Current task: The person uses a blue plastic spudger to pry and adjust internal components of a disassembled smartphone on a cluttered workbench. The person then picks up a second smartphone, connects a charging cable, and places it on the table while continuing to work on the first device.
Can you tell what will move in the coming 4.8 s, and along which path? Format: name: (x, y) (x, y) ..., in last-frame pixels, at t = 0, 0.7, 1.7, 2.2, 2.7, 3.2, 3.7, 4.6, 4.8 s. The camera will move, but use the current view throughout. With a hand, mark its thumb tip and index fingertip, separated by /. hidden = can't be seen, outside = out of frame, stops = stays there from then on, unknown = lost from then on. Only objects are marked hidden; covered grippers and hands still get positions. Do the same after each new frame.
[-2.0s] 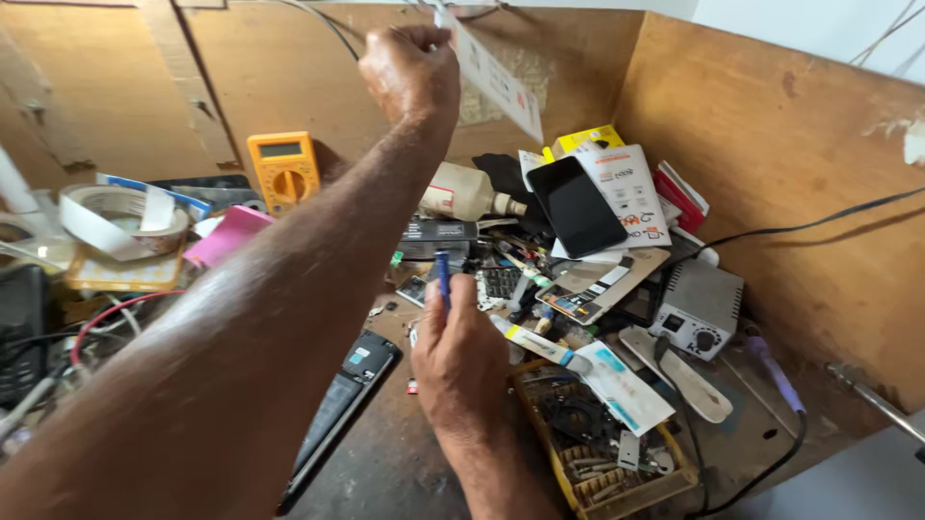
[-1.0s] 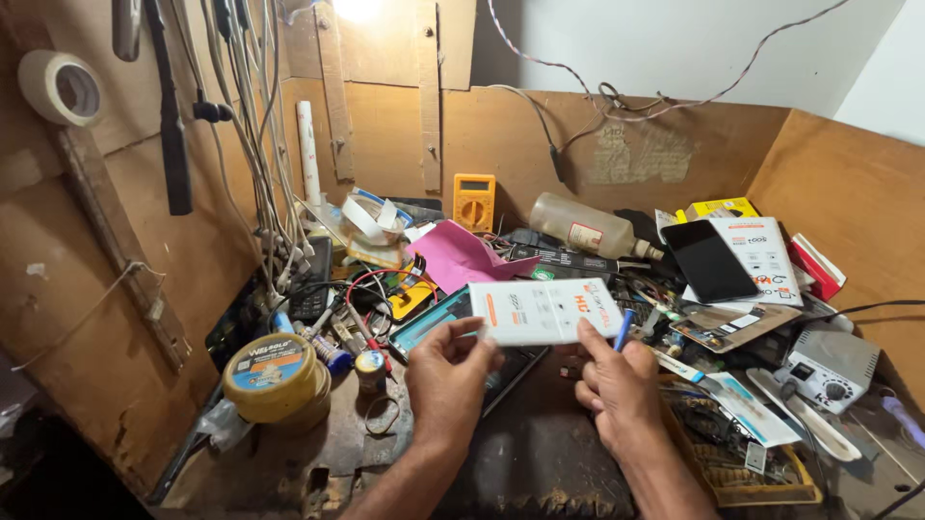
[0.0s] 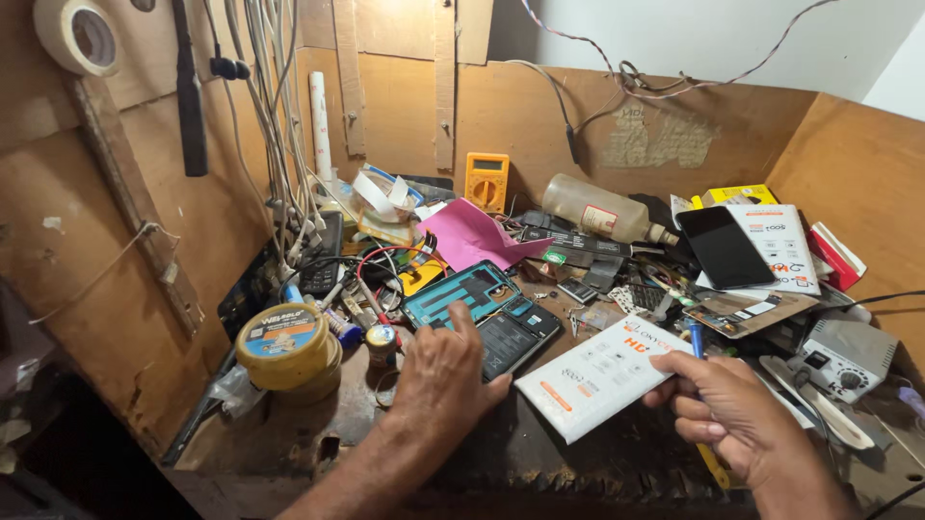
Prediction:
white screen protector packet: (603, 376) (510, 359) (523, 359) (523, 359) (520, 344) (538, 339) stops
blue screwdriver-like pry tool: (697, 344) (599, 321) (589, 348) (598, 352) (599, 345) (591, 282) (588, 298) (581, 295) (577, 295)
disassembled black smartphone: (504, 344) (501, 312) (505, 340) (502, 339) (497, 323) (513, 313) stops
teal phone back cover: (460, 298) (478, 288) (471, 293) (470, 291) (471, 279) stops
left hand: (506, 387)/(447, 305) (501, 339)/(433, 274) (500, 382)/(454, 324) (493, 389)/(449, 334) (483, 366)/(449, 307) (529, 337)/(501, 305) (524, 356)/(498, 322) stops
right hand: (661, 360)/(663, 374) (563, 340)/(560, 347) (558, 362)/(547, 363) (565, 355)/(558, 372) (590, 341)/(585, 337) (592, 270)/(599, 268) (579, 295)/(618, 258) (567, 296)/(601, 255) (565, 296)/(595, 253)

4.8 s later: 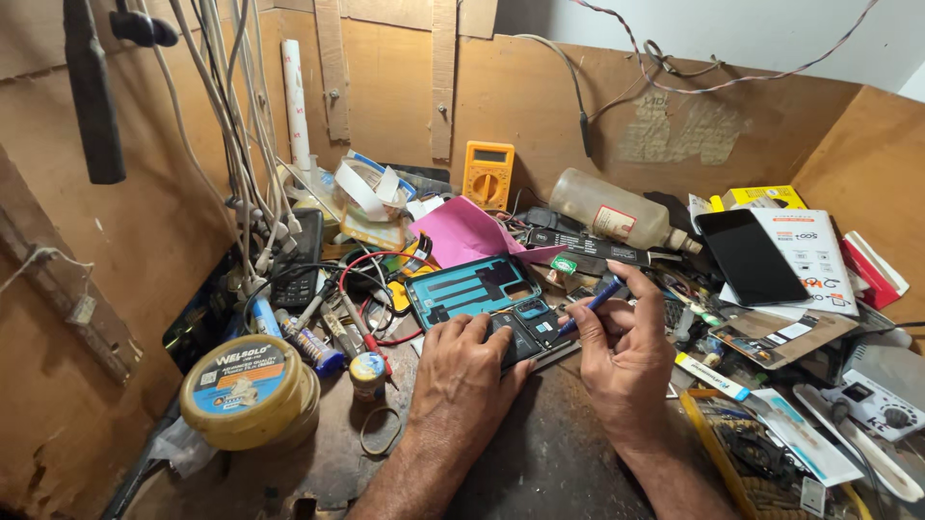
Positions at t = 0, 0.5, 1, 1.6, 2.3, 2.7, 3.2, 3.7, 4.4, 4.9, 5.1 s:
blue screwdriver-like pry tool: (588, 308) (583, 298) (575, 298) (576, 296) (579, 299) (585, 299) (573, 292) (573, 300) (572, 305) (579, 290) (579, 291)
left hand: (530, 371)/(506, 334) (529, 373)/(505, 337) (528, 370)/(506, 331) (528, 365)/(506, 328) (526, 368)/(507, 330) (526, 369)/(492, 295) (521, 371)/(487, 297) (521, 369)/(489, 298) (522, 366)/(489, 303) stops
right hand: (575, 308)/(611, 262) (558, 314)/(595, 252) (547, 317)/(582, 250) (553, 315)/(584, 254) (554, 319)/(594, 254) (568, 313)/(604, 253) (552, 310)/(581, 250) (557, 299)/(579, 253) (565, 296)/(585, 249) (567, 297)/(595, 243) (568, 294)/(593, 241)

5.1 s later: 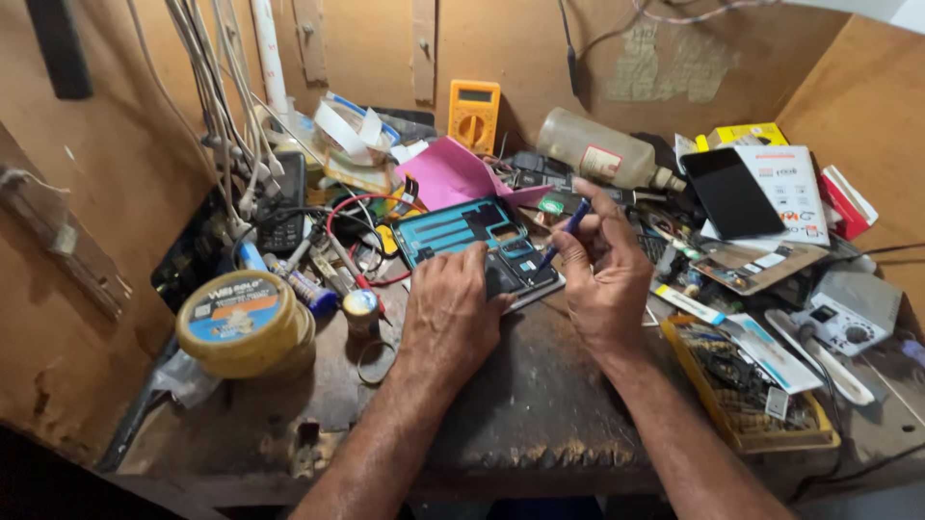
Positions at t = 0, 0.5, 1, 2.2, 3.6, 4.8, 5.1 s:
blue screwdriver-like pry tool: (565, 231) (566, 230) (562, 227) (573, 233) (542, 219) (533, 214) (541, 217)
right hand: (555, 235)/(580, 181) (555, 239)/(582, 182) (538, 241)/(568, 185) (559, 238)/(590, 184) (523, 237)/(550, 171) (512, 229)/(542, 166) (529, 225)/(554, 168)

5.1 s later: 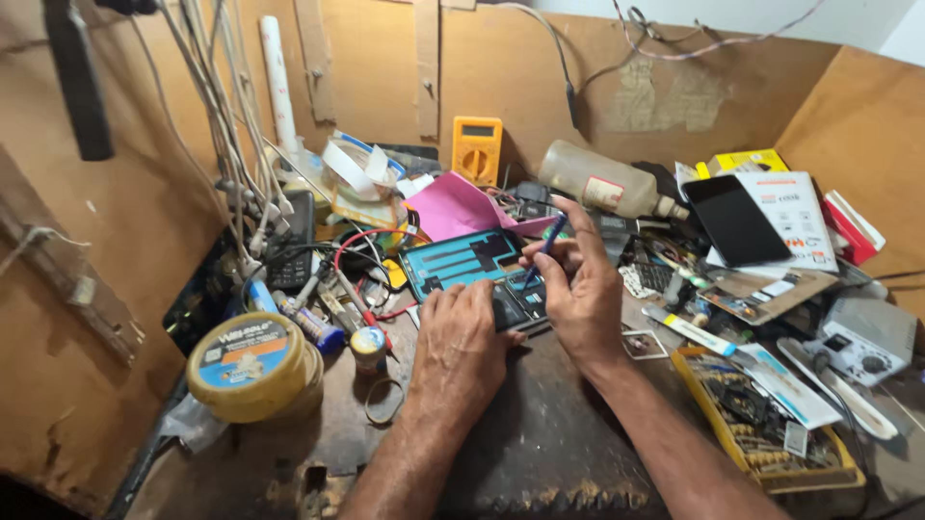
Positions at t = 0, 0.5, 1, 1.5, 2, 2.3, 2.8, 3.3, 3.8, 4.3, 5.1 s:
blue screwdriver-like pry tool: (546, 247) (545, 245) (548, 254) (551, 248) (552, 251) (555, 248) (614, 257) (601, 262) (590, 261) (582, 259) (581, 258)
right hand: (534, 255)/(557, 199) (528, 255)/(550, 204) (539, 248)/(557, 201) (540, 256)/(562, 204) (542, 252)/(565, 196) (537, 264)/(574, 199) (595, 265)/(644, 209) (583, 271)/(626, 215) (568, 274)/(603, 216) (565, 281)/(595, 215) (562, 280)/(591, 210)

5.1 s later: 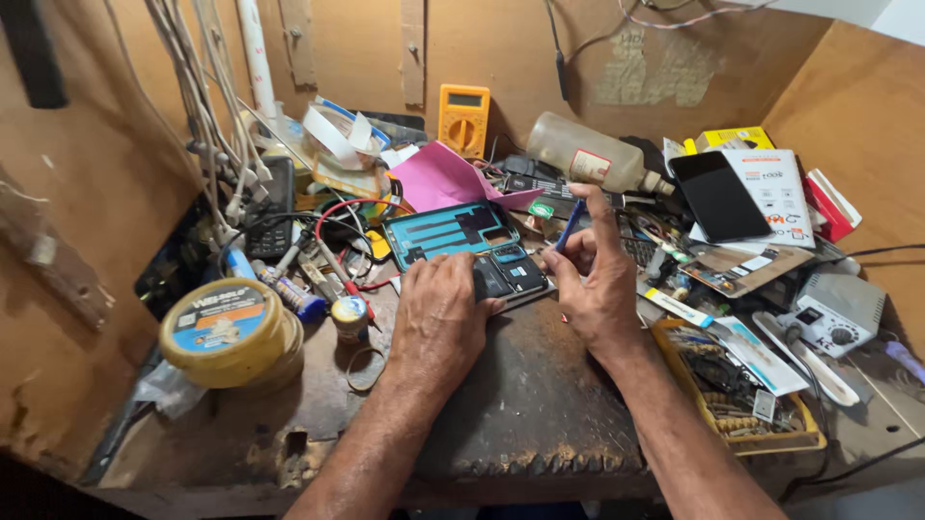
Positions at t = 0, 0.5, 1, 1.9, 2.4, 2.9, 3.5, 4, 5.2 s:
right hand: (547, 254)/(578, 184) (546, 252)/(583, 182) (540, 261)/(577, 191) (555, 252)/(595, 189) (559, 240)/(588, 192) (575, 239)/(599, 193) (569, 234)/(596, 192) (578, 241)/(604, 187) (568, 242)/(597, 187)

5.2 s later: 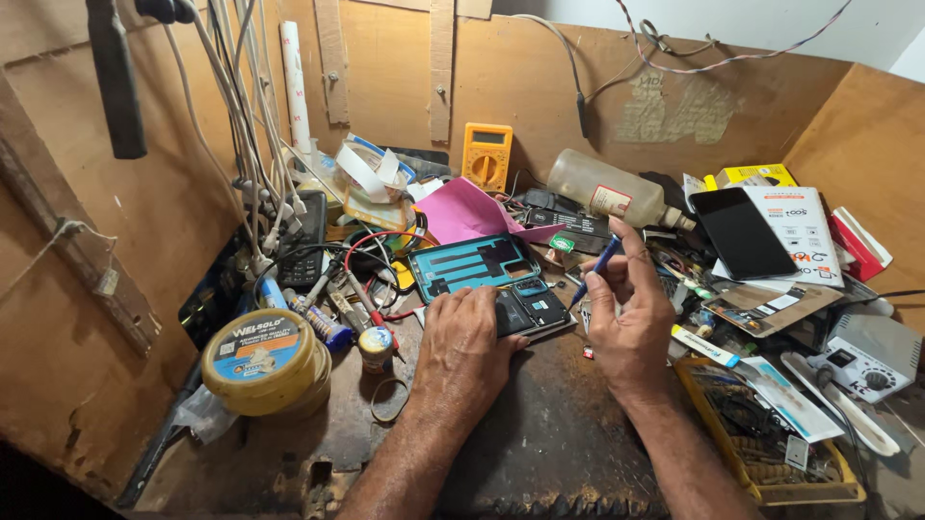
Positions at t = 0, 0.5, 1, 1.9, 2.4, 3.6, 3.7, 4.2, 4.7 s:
blue screwdriver-like pry tool: (596, 269) (598, 269) (597, 268) (596, 268) (598, 272) (603, 270) (602, 270) (598, 271) (582, 253)
right hand: (589, 275)/(617, 222) (579, 275)/(614, 221) (578, 276)/(615, 223) (577, 273)/(606, 224) (587, 273)/(616, 224) (594, 275)/(625, 226) (593, 273)/(624, 224) (587, 276)/(618, 227) (574, 257)/(600, 208)

